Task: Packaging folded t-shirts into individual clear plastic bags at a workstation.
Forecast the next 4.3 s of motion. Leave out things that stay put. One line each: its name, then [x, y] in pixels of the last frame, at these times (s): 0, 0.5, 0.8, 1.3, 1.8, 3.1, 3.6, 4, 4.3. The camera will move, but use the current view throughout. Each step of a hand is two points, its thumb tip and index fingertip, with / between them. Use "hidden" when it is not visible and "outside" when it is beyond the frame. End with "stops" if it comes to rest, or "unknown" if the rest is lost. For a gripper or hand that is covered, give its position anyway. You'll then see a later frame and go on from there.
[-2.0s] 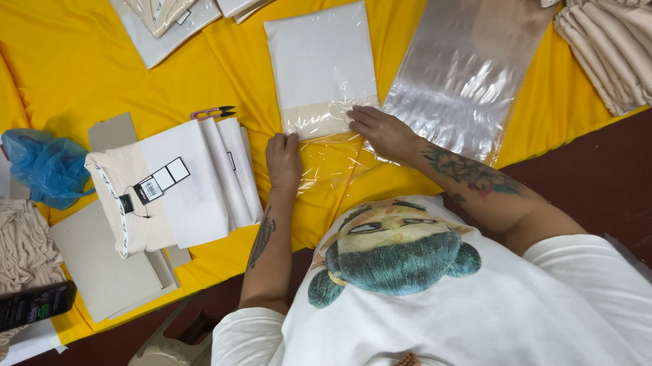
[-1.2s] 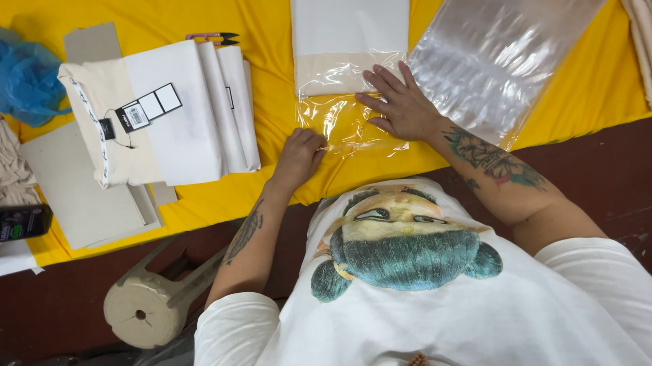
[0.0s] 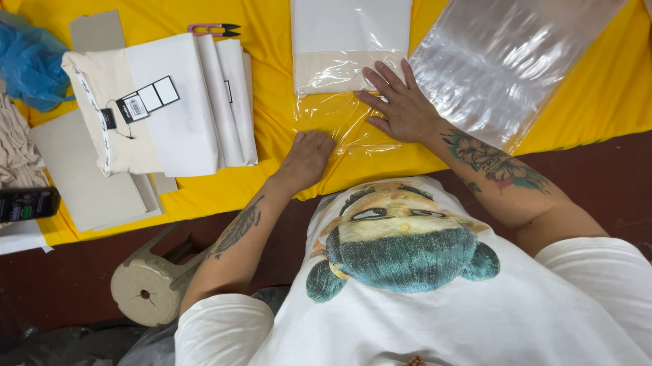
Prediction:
folded cream and white t-shirt in clear bag: [351, 36] [348, 37] [351, 33] [355, 10] [350, 13] [352, 22] [353, 29] [347, 33] [344, 32]
left hand: [325, 155]/[331, 150] [258, 243]/[260, 231] [288, 227]/[290, 219] [382, 56]/[395, 25] [406, 64]/[417, 38] [322, 139]/[334, 113] [312, 113]/[326, 106] [306, 87]/[315, 92] [301, 77]/[312, 87]
right hand: [367, 119]/[354, 91] [385, 115]/[368, 99] [399, 125]/[391, 119] [405, 121]/[392, 117] [421, 136]/[418, 126] [421, 104]/[420, 105] [430, 83]/[423, 91] [419, 45]/[414, 64] [410, 36]/[412, 51]

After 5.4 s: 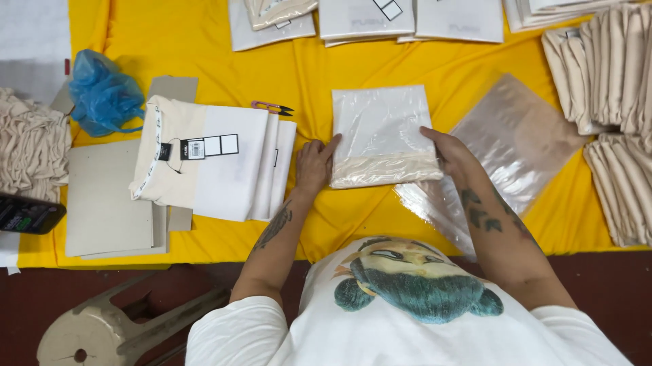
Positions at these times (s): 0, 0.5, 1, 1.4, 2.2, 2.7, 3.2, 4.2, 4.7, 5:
folded cream and white t-shirt in clear bag: [383, 136] [370, 147] [371, 158] [368, 154] [178, 15] stops
folded cream and white t-shirt with tag: [200, 158] [200, 158] [200, 158] [200, 158] [200, 158] [200, 158] [198, 155] [239, 185] [355, 195] [364, 194]
clear plastic bag: [499, 158] [499, 158] [499, 158] [499, 158] [499, 158] [499, 158] [499, 158] [499, 158] [499, 158] [483, 163]
left hand: [330, 154]/[339, 136] [330, 142]/[321, 140] [345, 153]/[335, 154] [343, 143]/[329, 127] [198, 95]/[184, 80] [235, 242]/[231, 230] [152, 155]/[135, 147] [195, 206]/[193, 196] [302, 233]/[284, 224] [337, 207]/[337, 198]
right hand: [418, 124]/[415, 141] [382, 149]/[386, 139] [346, 152]/[353, 120] [355, 123]/[351, 106] [248, 140]/[228, 129] [295, 243]/[268, 245] [260, 188]/[264, 176] [302, 207]/[306, 182] [395, 184]/[398, 167] [449, 188]/[451, 186]

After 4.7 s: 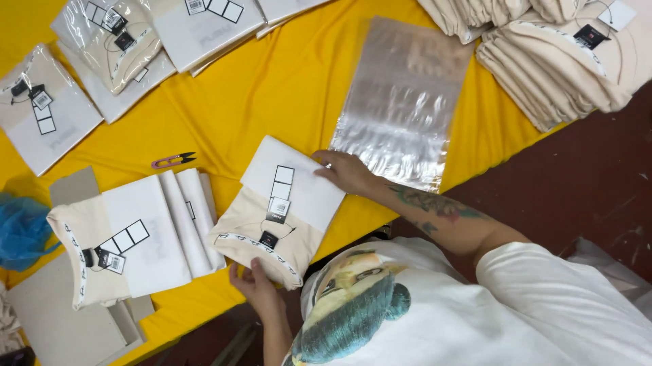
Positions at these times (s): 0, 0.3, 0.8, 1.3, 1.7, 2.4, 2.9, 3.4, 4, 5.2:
folded cream and white t-shirt with tag: [277, 208] [279, 206] [279, 206] [279, 206] [279, 206] [277, 209] [287, 223] [300, 195] [313, 200] [317, 210]
clear plastic bag: [402, 105] [402, 107] [401, 107] [404, 104] [406, 105] [369, 100] [330, 87] [312, 72] [301, 76] [304, 72]
left hand: [253, 263]/[235, 261] [269, 225]/[264, 218] [366, 136]/[367, 138] [344, 133]/[350, 134] [349, 137]/[357, 140] [272, 157]/[259, 152] [292, 164]/[270, 131] [271, 151]/[266, 141] [328, 145]/[329, 129] [319, 157]/[327, 134]
right hand: [318, 174]/[316, 156] [370, 153]/[371, 150] [382, 122]/[377, 125] [371, 137]/[362, 129] [375, 127]/[362, 132] [321, 138]/[320, 133] [304, 154]/[292, 153] [331, 124]/[328, 125] [350, 146]/[357, 131] [320, 122]/[321, 117]

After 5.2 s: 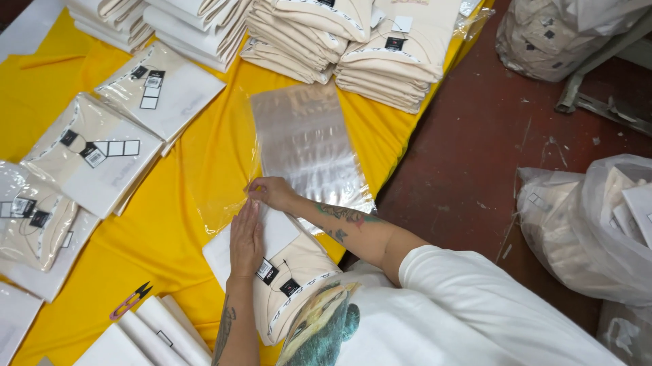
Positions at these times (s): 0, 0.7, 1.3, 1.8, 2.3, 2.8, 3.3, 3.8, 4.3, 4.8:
folded cream and white t-shirt with tag: [271, 266] [269, 263] [263, 258] [265, 263] [265, 260] [265, 261] [263, 261] [262, 264] [260, 265] [259, 260]
clear plastic bag: [217, 163] [219, 154] [220, 157] [205, 173] [212, 173] [208, 176] [203, 189] [201, 207] [207, 219] [230, 232]
left hand: [259, 223]/[255, 201] [226, 200]/[233, 185] [260, 227]/[276, 209] [254, 223]/[267, 203] [224, 245]/[225, 220] [199, 253]/[203, 243] [188, 271]/[193, 265] [209, 290]/[212, 293] [234, 289]/[238, 292] [255, 317]/[256, 315]
right hand: [246, 194]/[246, 190] [251, 187]/[245, 186] [280, 190]/[278, 190] [255, 196]/[252, 183] [270, 202]/[265, 202] [258, 213]/[257, 205] [262, 229]/[253, 209] [263, 229]/[259, 209] [271, 221]/[274, 220] [308, 248]/[309, 247]

